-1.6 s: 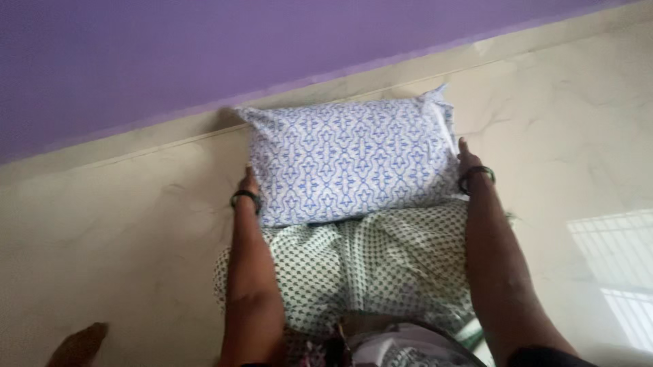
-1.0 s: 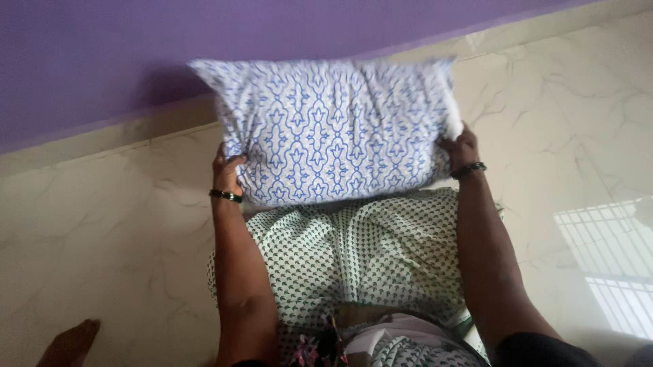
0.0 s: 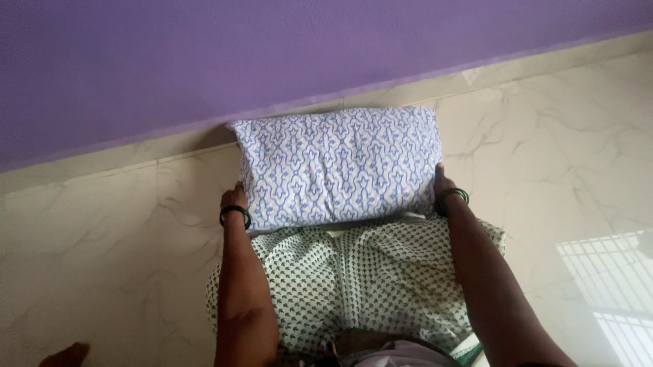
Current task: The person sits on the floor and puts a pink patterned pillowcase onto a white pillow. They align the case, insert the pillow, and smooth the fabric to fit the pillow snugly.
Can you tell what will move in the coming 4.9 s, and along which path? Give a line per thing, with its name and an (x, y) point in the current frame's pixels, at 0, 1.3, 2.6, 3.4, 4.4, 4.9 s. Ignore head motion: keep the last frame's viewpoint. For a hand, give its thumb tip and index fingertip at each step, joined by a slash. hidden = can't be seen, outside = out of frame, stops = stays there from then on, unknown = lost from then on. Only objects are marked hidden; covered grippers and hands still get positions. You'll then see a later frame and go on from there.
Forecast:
blue and white patterned pillow: (340, 168) (340, 153) (355, 174) (351, 173) (326, 162) (339, 166)
left hand: (237, 179)/(238, 197) (219, 170)/(226, 163) (215, 159)/(217, 177) (207, 165)/(212, 160) (264, 172)/(236, 169) (293, 178)/(266, 161)
right hand: (436, 160)/(435, 179) (452, 167)/(455, 151) (508, 139)/(489, 139) (493, 99)/(482, 110) (430, 154)/(442, 140) (312, 181)/(319, 153)

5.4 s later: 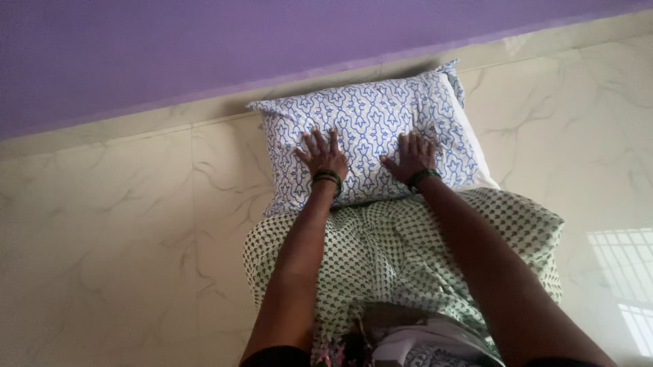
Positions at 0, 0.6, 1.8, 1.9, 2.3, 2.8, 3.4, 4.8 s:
blue and white patterned pillow: (370, 141) (363, 141) (360, 140) (360, 140) (360, 140) (360, 140) (360, 140) (377, 161)
left hand: (343, 152)/(333, 128) (348, 152)/(327, 128) (370, 157)/(350, 126) (368, 159)/(350, 129) (369, 161)/(352, 131) (367, 167)/(351, 134) (374, 186)/(355, 140) (349, 121)/(352, 120)
right hand: (382, 159)/(404, 133) (378, 153)/(402, 124) (360, 157)/(363, 127) (359, 159)/(361, 130) (357, 161)/(361, 133) (356, 161)/(360, 132) (354, 171)/(360, 137) (380, 164)/(381, 141)

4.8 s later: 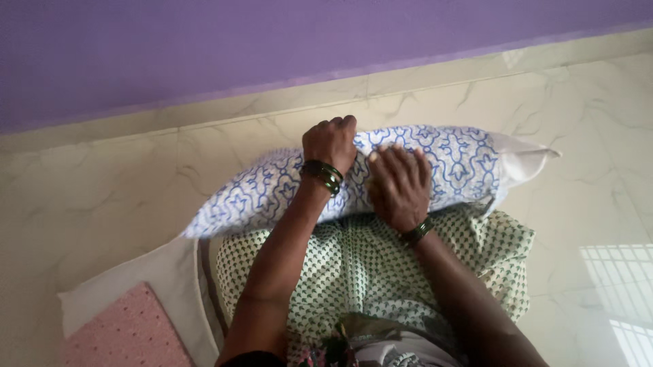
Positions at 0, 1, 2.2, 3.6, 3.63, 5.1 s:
blue and white patterned pillow: (369, 173) (353, 174) (351, 138) (498, 154) (516, 156) (634, 256)
left hand: (344, 133)/(347, 133) (353, 155)/(325, 154) (247, 163)/(260, 176) (249, 141)/(261, 143) (250, 141)/(261, 143) (230, 290)/(184, 273)
right hand: (372, 176)/(373, 155) (376, 147)/(392, 167) (455, 135)/(460, 157) (583, 206)/(596, 213) (587, 216)/(599, 224) (534, 293)/(550, 296)

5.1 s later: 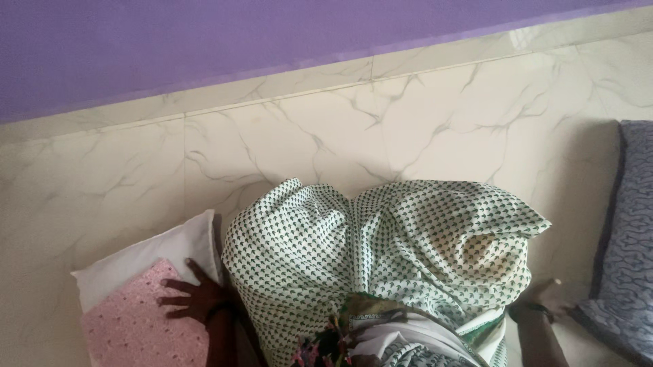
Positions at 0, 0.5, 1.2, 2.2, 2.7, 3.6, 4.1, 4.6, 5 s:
white pillow: (155, 296) (168, 261) (319, 158) (367, 151) stops
pink patterned pillowcase: (141, 324) (140, 267) (318, 141) (376, 144) (382, 125) (354, 144) (354, 142) (360, 126) (352, 133)
left hand: (230, 279)/(184, 261) (200, 208)/(197, 193) (376, 175)/(386, 166) (320, 148)/(303, 142) (304, 136)/(301, 136) (292, 154)/(273, 141) (342, 194)/(319, 152) (300, 177)/(301, 160) (298, 171)/(297, 159)
right hand: (530, 279)/(546, 282) (536, 236)/(557, 232) (533, 215)/(539, 197) (442, 142)/(450, 139) (484, 126)/(485, 123) (425, 129)/(430, 119) (420, 158)/(433, 139) (432, 139)/(451, 110) (416, 146)/(441, 117)

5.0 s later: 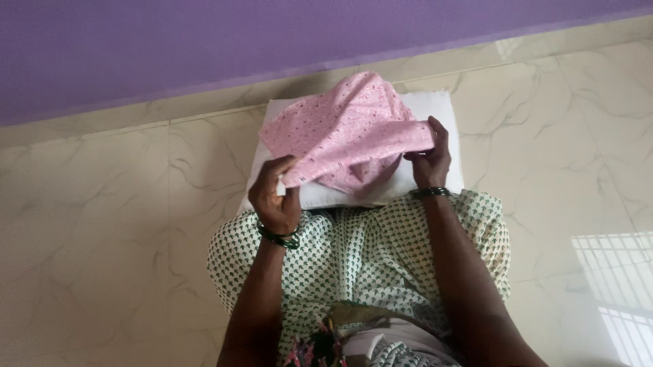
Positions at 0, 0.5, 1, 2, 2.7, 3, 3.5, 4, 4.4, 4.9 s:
white pillow: (357, 153) (357, 153) (357, 153) (357, 153) (357, 153) (369, 143) (382, 138) (506, 149) (512, 156) (512, 156)
pink patterned pillowcase: (347, 135) (312, 159) (271, 174) (272, 114) (279, 152) (279, 149) (260, 151) (272, 152) (271, 149) (275, 154)
left hand: (293, 172)/(292, 160) (191, 164)/(186, 156) (75, 197)/(90, 198) (76, 141)/(86, 145) (360, 179)/(345, 143) (349, 175)/(334, 135) (304, 150)/(296, 130) (342, 192)/(345, 179) (332, 174)/(330, 163) (346, 186)/(345, 178)
right hand: (410, 147)/(434, 117) (391, 170)/(392, 137) (363, 217)/(343, 187) (377, 158)/(374, 156) (408, 172)/(423, 150) (372, 205)/(373, 156) (427, 159)/(404, 138) (535, 199)/(540, 171) (448, 163)/(455, 140) (371, 177)/(366, 168)

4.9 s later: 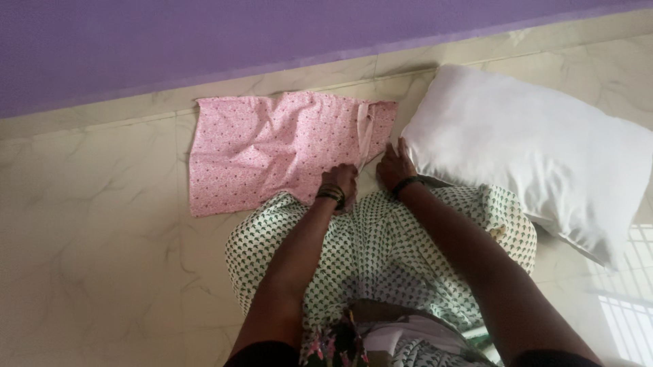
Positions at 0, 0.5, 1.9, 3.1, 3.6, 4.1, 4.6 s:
pink patterned pillowcase: (283, 149) (281, 148) (280, 146) (305, 145) (310, 147) (317, 147) (354, 139)
left hand: (354, 181)/(353, 173) (353, 173)/(346, 166) (352, 156)/(344, 161) (303, 130)/(305, 128) (297, 153)/(292, 136) (245, 137)/(245, 128) (293, 158)/(291, 151)
right hand: (379, 172)/(374, 163) (370, 164)/(365, 156) (373, 178)/(355, 162) (383, 141)/(381, 135) (394, 136)/(388, 133) (408, 140)/(400, 131) (455, 112)/(447, 104)

